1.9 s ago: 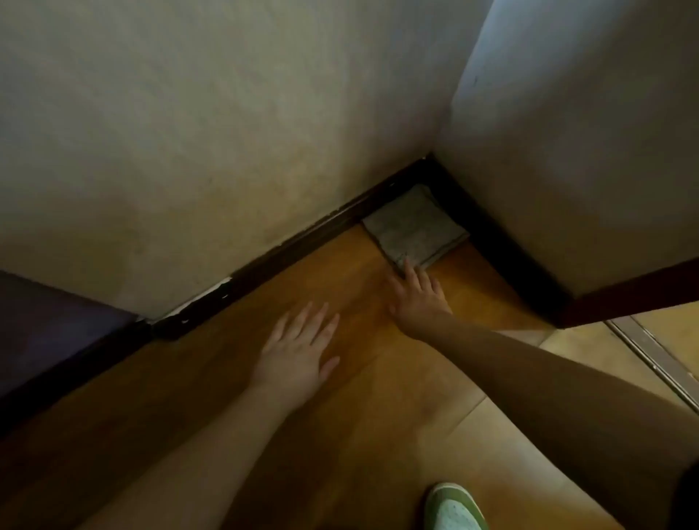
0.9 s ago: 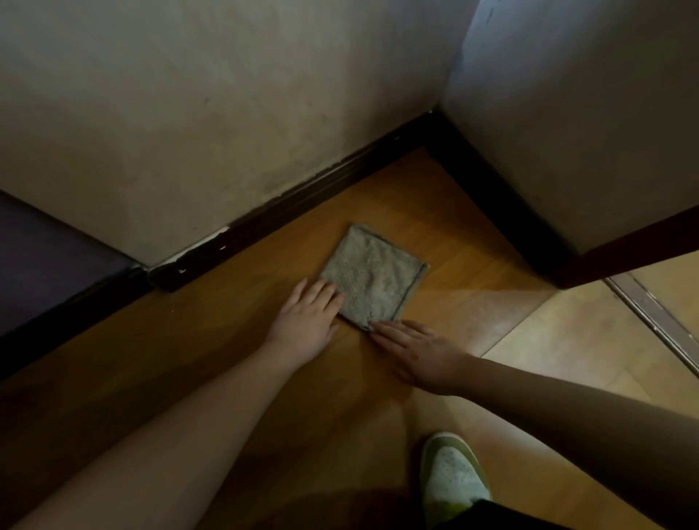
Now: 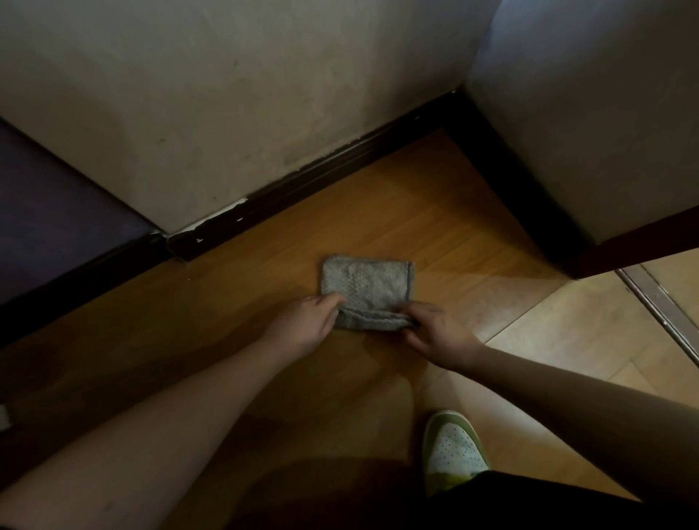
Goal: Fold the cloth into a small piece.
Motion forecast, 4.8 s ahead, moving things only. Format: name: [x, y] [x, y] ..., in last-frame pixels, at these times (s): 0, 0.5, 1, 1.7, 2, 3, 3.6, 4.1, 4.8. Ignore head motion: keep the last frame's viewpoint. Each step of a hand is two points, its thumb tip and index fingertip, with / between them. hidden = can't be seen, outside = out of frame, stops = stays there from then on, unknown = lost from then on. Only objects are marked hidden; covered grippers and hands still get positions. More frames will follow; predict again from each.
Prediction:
grey textured cloth: [368, 292] [367, 282] [367, 277] [369, 269] [365, 273] [390, 252] [407, 252] [408, 271] [407, 253]
left hand: [338, 309]/[344, 299] [340, 269]/[328, 259] [336, 261]/[318, 257] [333, 295]/[341, 285] [341, 287]/[330, 267] [360, 195]/[378, 209] [392, 250]/[395, 223] [384, 259]/[396, 254] [407, 259]/[395, 264]
right hand: [402, 332]/[395, 317] [401, 268]/[405, 263] [398, 260]/[416, 254] [406, 294]/[409, 281] [411, 260]/[417, 258] [397, 261]/[390, 246] [429, 246]/[414, 233] [424, 265]/[421, 268] [416, 269]/[410, 244]

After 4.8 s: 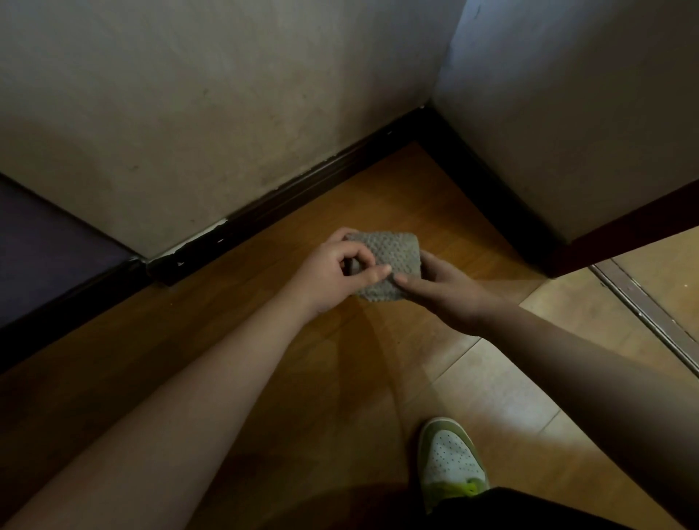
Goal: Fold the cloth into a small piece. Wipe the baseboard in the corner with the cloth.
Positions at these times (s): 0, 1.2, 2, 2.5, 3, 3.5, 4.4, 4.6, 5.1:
grey textured cloth: [384, 263] [393, 281] [398, 266] [400, 237] [389, 267] [323, 261] [104, 343] [54, 386] [39, 387]
left hand: [386, 269]/[374, 274] [396, 307]/[396, 263] [407, 281]/[392, 258] [377, 235]/[382, 232] [395, 291]/[388, 245] [334, 283]/[314, 251] [119, 363]/[82, 348] [82, 388]/[37, 402] [62, 389]/[22, 400]
right hand: [395, 278]/[389, 254] [388, 302]/[393, 256] [422, 263]/[406, 262] [400, 272]/[418, 232] [404, 275]/[407, 226] [336, 269]/[336, 246] [136, 340]/[116, 304] [163, 353]/[141, 317] [208, 363]/[187, 331]

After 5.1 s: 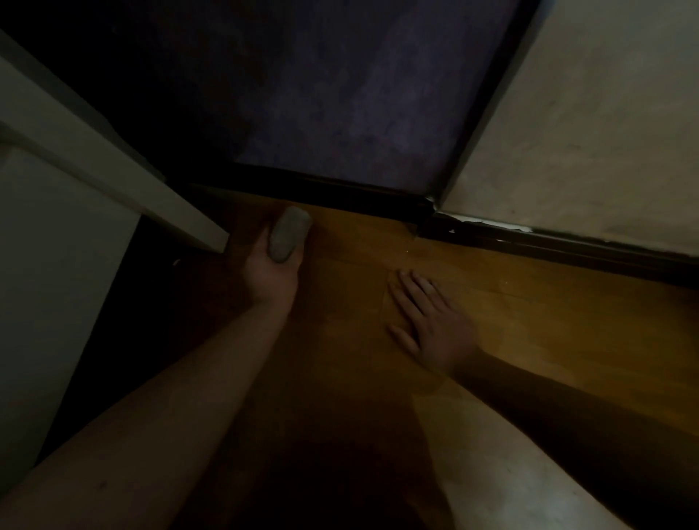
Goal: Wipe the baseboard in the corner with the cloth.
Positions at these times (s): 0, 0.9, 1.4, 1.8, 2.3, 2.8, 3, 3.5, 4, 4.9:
grey textured cloth: [289, 233] [322, 217] [405, 231] [298, 214] [321, 203] [407, 220] [324, 208] [286, 188] [414, 212] [472, 274]
left hand: [300, 248]/[275, 231] [334, 227]/[320, 216] [414, 245]/[403, 222] [309, 233]/[290, 216] [338, 219]/[314, 203] [419, 244]/[403, 216] [335, 224]/[318, 200] [304, 199]/[277, 185] [427, 233]/[407, 206] [463, 287]/[461, 253]
right hand: [392, 324]/[396, 283] [396, 322]/[396, 285] [399, 321]/[396, 287] [399, 321]/[397, 283] [399, 322]/[398, 285] [399, 323]/[396, 285] [400, 323]/[396, 287] [400, 322]/[398, 288] [404, 327]/[398, 289] [527, 257]/[477, 255]

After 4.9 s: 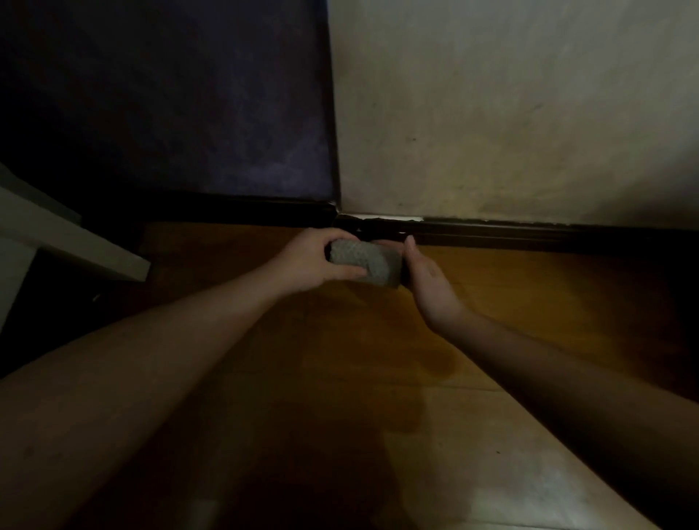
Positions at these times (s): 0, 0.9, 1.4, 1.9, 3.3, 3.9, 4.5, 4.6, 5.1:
grey textured cloth: [368, 262] [608, 293] [675, 279] [649, 267] [481, 255] [401, 251] [337, 255] [371, 260] [612, 284]
left hand: [364, 276]/[361, 247] [444, 367]/[460, 288] [444, 366]/[462, 287] [442, 365]/[462, 287] [326, 335]/[333, 262] [328, 328]/[298, 262] [322, 326]/[298, 262] [322, 324]/[301, 263] [391, 348]/[405, 283]
right hand: [402, 239]/[371, 246] [598, 298]/[633, 289] [668, 287]/[693, 283] [629, 270]/[658, 270] [460, 260]/[486, 257] [381, 258]/[409, 250] [333, 275]/[347, 247] [366, 280]/[381, 253] [593, 295]/[624, 283]

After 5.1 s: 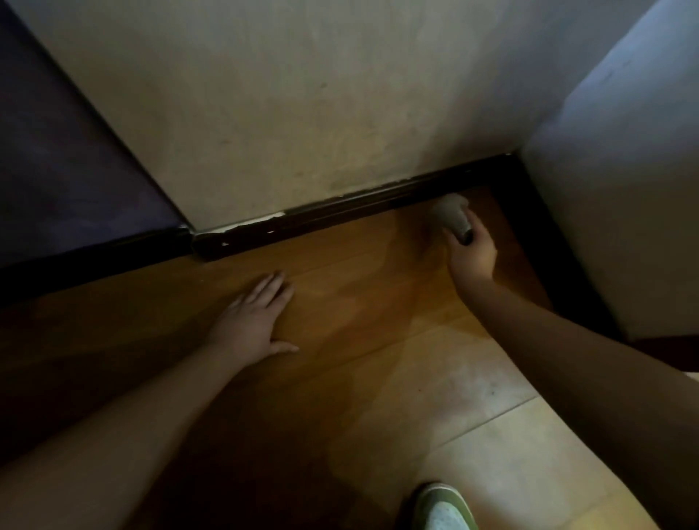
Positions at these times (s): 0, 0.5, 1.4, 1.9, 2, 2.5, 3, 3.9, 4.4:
grey textured cloth: [453, 216] [509, 172] [355, 222] [379, 220] [364, 217] [238, 250] [298, 256] [514, 153] [483, 163]
left hand: [301, 344]/[292, 278] [315, 344]/[309, 277] [315, 343]/[308, 277] [254, 359]/[244, 279] [254, 361]/[246, 282] [250, 352]/[203, 295] [257, 334]/[238, 284] [310, 341]/[306, 275] [309, 339]/[306, 274]
right hand: [443, 231]/[461, 212] [497, 185]/[516, 168] [350, 240]/[364, 217] [373, 233]/[389, 207] [356, 230]/[374, 212] [220, 265]/[244, 244] [290, 277]/[305, 246] [508, 164]/[519, 153] [471, 177]/[486, 162]

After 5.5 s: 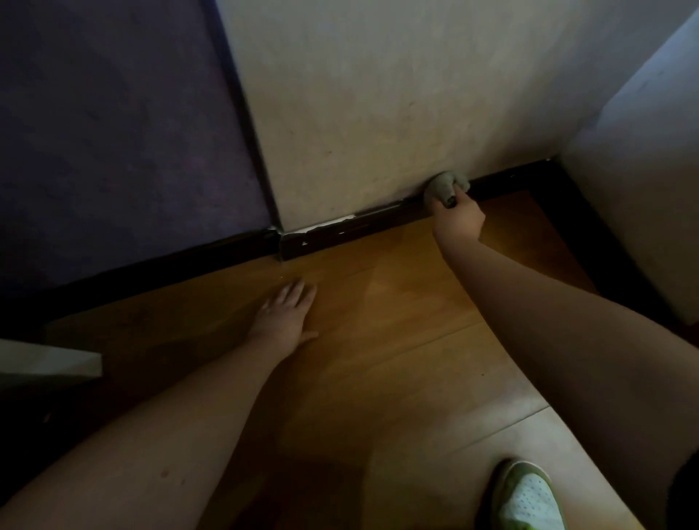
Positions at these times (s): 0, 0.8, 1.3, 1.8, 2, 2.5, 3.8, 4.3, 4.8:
grey textured cloth: [446, 189] [306, 231] [401, 253] [624, 324] [652, 342] [648, 348] [549, 263] [576, 218] [545, 234]
left hand: [317, 329]/[314, 280] [303, 345]/[282, 293] [336, 293]/[338, 290] [574, 237]/[609, 288] [668, 305]/[619, 311] [601, 357]/[608, 328] [545, 283]/[535, 262] [575, 232]/[568, 204] [544, 249]/[535, 229]
right hand: [436, 201]/[452, 188] [294, 250]/[308, 226] [405, 267]/[402, 239] [657, 345]/[611, 314] [684, 359]/[637, 332] [664, 370]/[660, 340] [531, 346]/[540, 314] [531, 348]/[535, 317] [530, 350]/[533, 320]

